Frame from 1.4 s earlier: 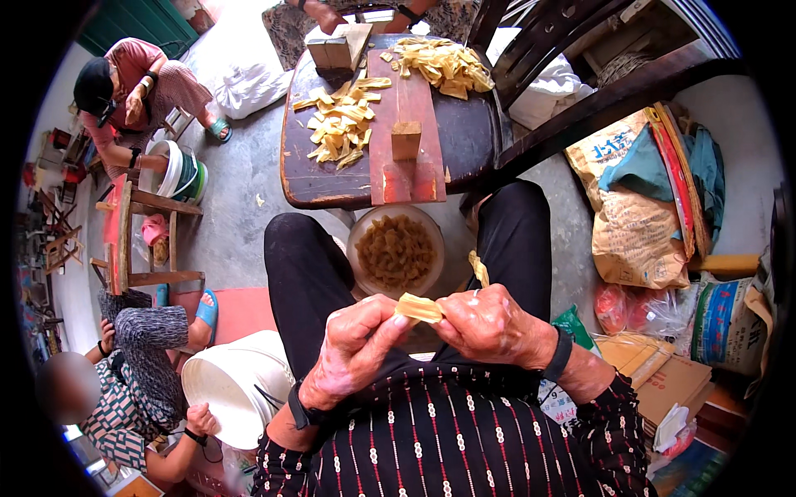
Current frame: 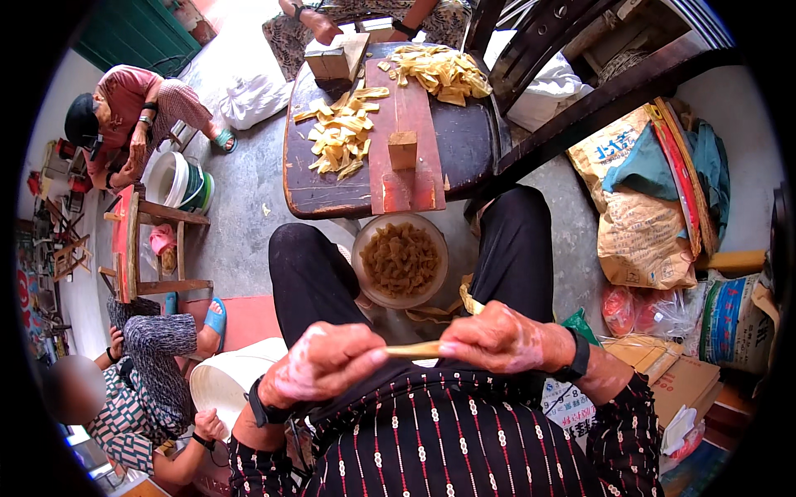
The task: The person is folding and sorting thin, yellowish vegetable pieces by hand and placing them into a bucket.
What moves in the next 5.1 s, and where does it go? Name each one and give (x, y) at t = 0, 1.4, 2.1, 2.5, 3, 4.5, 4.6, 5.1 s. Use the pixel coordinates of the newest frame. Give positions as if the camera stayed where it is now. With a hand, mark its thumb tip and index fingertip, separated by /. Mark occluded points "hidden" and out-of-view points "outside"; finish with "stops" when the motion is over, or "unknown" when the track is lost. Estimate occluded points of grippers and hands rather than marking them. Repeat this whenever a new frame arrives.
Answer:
long yellowish strip: (415, 350) (421, 239) (390, 316) (409, 341) (346, 292) (404, 306) (403, 306) (401, 319)
left hand: (384, 354)/(381, 351) (384, 238)/(382, 223) (366, 322)/(371, 309) (403, 353)/(399, 352) (325, 307)/(346, 299) (399, 326)/(409, 310) (401, 326)/(412, 311) (388, 327)/(401, 314)
right hand: (447, 348)/(448, 346) (433, 242)/(440, 250) (408, 325)/(416, 320) (419, 342)/(423, 339) (380, 314)/(379, 308) (408, 327)/(412, 322) (409, 328)/(409, 321) (411, 340)/(404, 326)

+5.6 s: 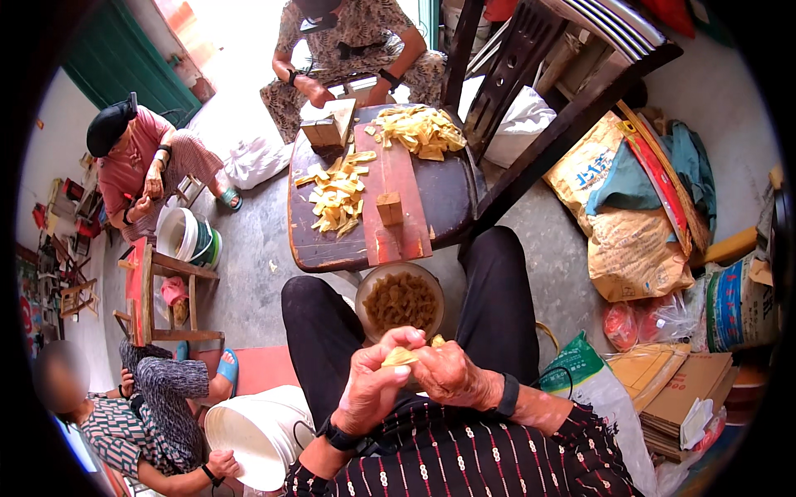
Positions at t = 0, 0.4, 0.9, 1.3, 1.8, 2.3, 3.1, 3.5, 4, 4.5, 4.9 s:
long yellowish strip: (400, 357) (412, 344) (413, 367) (406, 377) (417, 367) (391, 317) (399, 237) (423, 273) (440, 345) (378, 363) (411, 379)
left hand: (401, 371)/(408, 355) (406, 351)/(420, 352) (398, 371)/(407, 378) (375, 385)/(382, 396) (410, 378)/(414, 366) (369, 319)/(372, 319) (386, 235)/(387, 242) (381, 277)/(384, 269) (419, 377)/(421, 360) (357, 368)/(360, 354) (396, 391)/(389, 386)
right hand: (415, 368)/(411, 360) (427, 353)/(435, 351) (429, 377)/(442, 358) (437, 374)/(441, 368) (430, 371)/(439, 368) (410, 319)/(423, 320) (411, 238)/(420, 247) (431, 277)/(442, 285) (434, 368)/(442, 367) (400, 369)/(407, 366) (419, 381)/(430, 379)

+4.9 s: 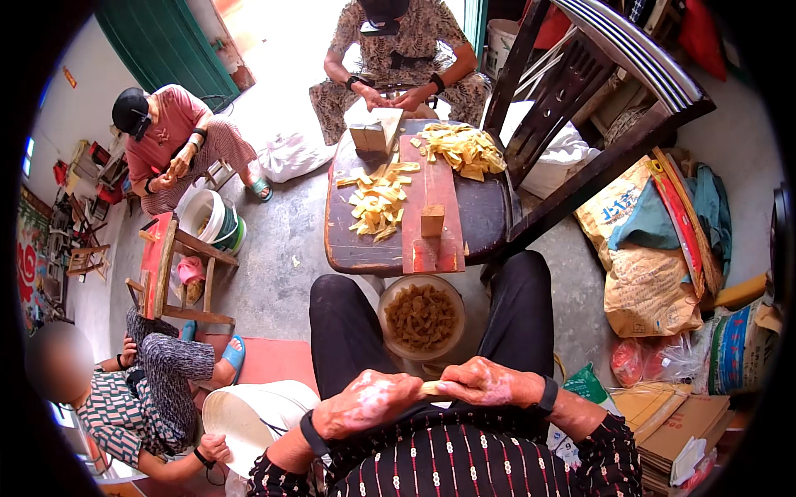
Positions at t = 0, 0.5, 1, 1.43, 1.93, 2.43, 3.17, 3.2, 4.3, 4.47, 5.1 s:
long yellowish strip: (432, 388) (363, 337) (430, 341) (439, 340) (424, 356) (428, 357) (423, 377) (422, 377) (425, 363) (425, 365) (448, 371)
left hand: (415, 398)/(409, 391) (324, 336)/(340, 349) (420, 369)/(437, 349) (426, 364)/(426, 355) (416, 354)/(418, 337) (429, 372)/(440, 360) (430, 385)/(436, 380) (429, 379)/(432, 375) (409, 370)/(418, 365) (396, 370)/(406, 368) (440, 383)/(439, 375)
right hand: (440, 390)/(449, 389) (398, 361)/(403, 359) (432, 358)/(429, 364) (447, 346)/(435, 348) (431, 373)/(427, 367) (430, 374)/(423, 368) (433, 388)/(426, 378) (434, 386)/(433, 379) (446, 371)/(454, 366) (452, 370)/(458, 367) (459, 376)/(458, 373)

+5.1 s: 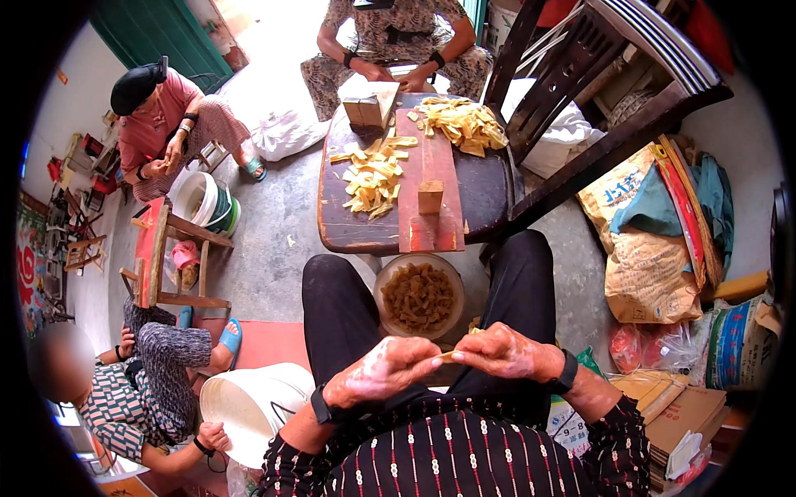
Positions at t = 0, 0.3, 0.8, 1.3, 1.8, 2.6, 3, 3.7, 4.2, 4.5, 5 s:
long yellowish strip: (448, 357) (414, 344) (431, 241) (459, 240) (445, 321) (399, 347) (417, 371) (414, 316) (425, 323) (427, 325) (434, 328)
left hand: (439, 369)/(438, 360) (389, 344)/(389, 345) (415, 239)/(415, 245) (410, 237)/(407, 245) (421, 325)/(425, 295) (396, 362)/(407, 327) (396, 394)/(401, 383) (414, 343)/(424, 323) (427, 353)/(436, 335) (430, 352)/(439, 339) (416, 346)/(415, 332)
right hand: (459, 362)/(458, 358) (441, 349)/(446, 348) (450, 245)/(453, 247) (461, 240)/(471, 249) (459, 331)/(459, 326) (412, 355)/(423, 352) (426, 372)/(431, 371) (424, 339)/(427, 337) (428, 339)/(425, 351) (434, 335)/(422, 341) (439, 334)/(426, 333)

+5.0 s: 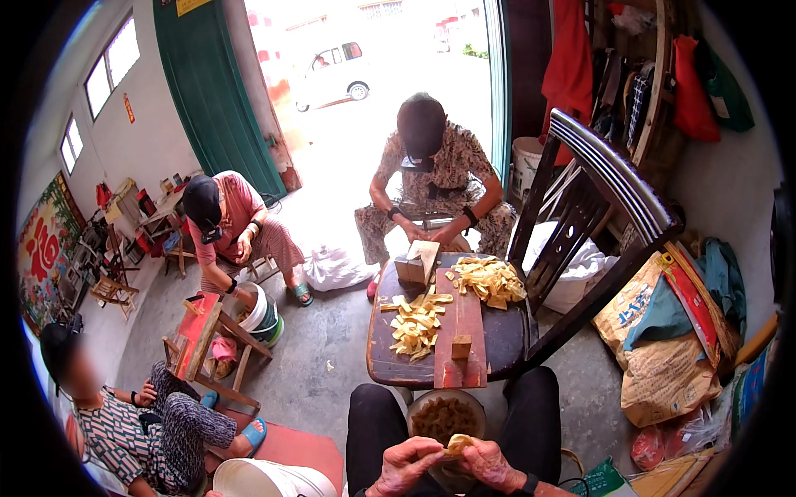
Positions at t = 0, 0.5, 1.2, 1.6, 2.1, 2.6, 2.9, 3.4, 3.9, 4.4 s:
long yellowish strip: (458, 444) (448, 452) (452, 455) (449, 455) (456, 454) (454, 452) (449, 462) (448, 463) (461, 463) (449, 464)
left hand: (442, 456)/(442, 445) (439, 449)/(442, 436) (452, 463)/(458, 451) (444, 459)/(459, 459) (452, 457)/(457, 454) (444, 456)/(455, 461) (437, 464)/(445, 469) (423, 467)/(428, 471) (463, 470)/(472, 461) (432, 458)/(432, 463)
right hand: (461, 448)/(450, 448) (450, 466)/(447, 462) (452, 467)/(450, 462) (449, 471)/(440, 459) (466, 471)/(459, 459) (461, 464)/(467, 458) (460, 472)/(464, 459) (469, 468)/(472, 466) stops

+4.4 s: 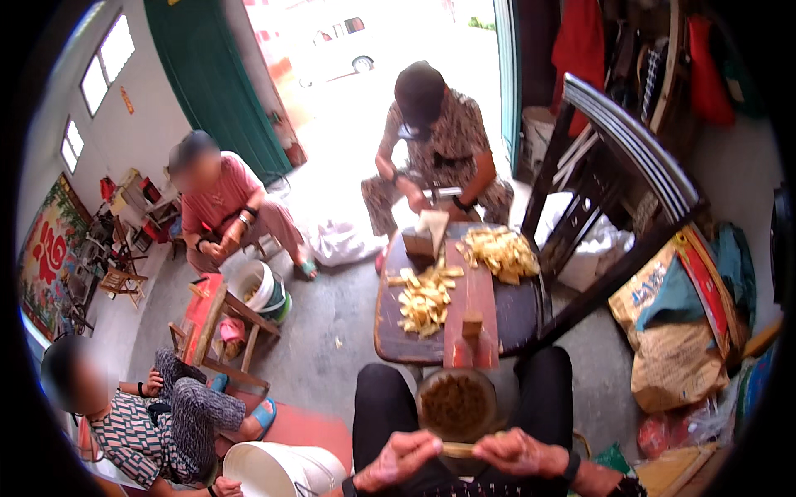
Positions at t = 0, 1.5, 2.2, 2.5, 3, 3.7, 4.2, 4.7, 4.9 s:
long yellowish strip: (458, 450) (478, 405) (445, 438) (444, 434) (450, 457) (445, 417) (465, 418) stops
left hand: (440, 444)/(440, 449) (463, 405)/(463, 388) (428, 438)/(433, 432) (431, 440)/(440, 418) (434, 466)/(419, 464) (440, 432)/(447, 422) (462, 441)/(472, 431) stops
right hand: (478, 455)/(481, 454) (490, 412)/(486, 405) (465, 442)/(471, 444) (455, 440)/(460, 439) (469, 458)/(473, 458) (450, 434)/(450, 433) (468, 430)/(464, 441) (474, 427)/(468, 443) (478, 420)/(470, 436)

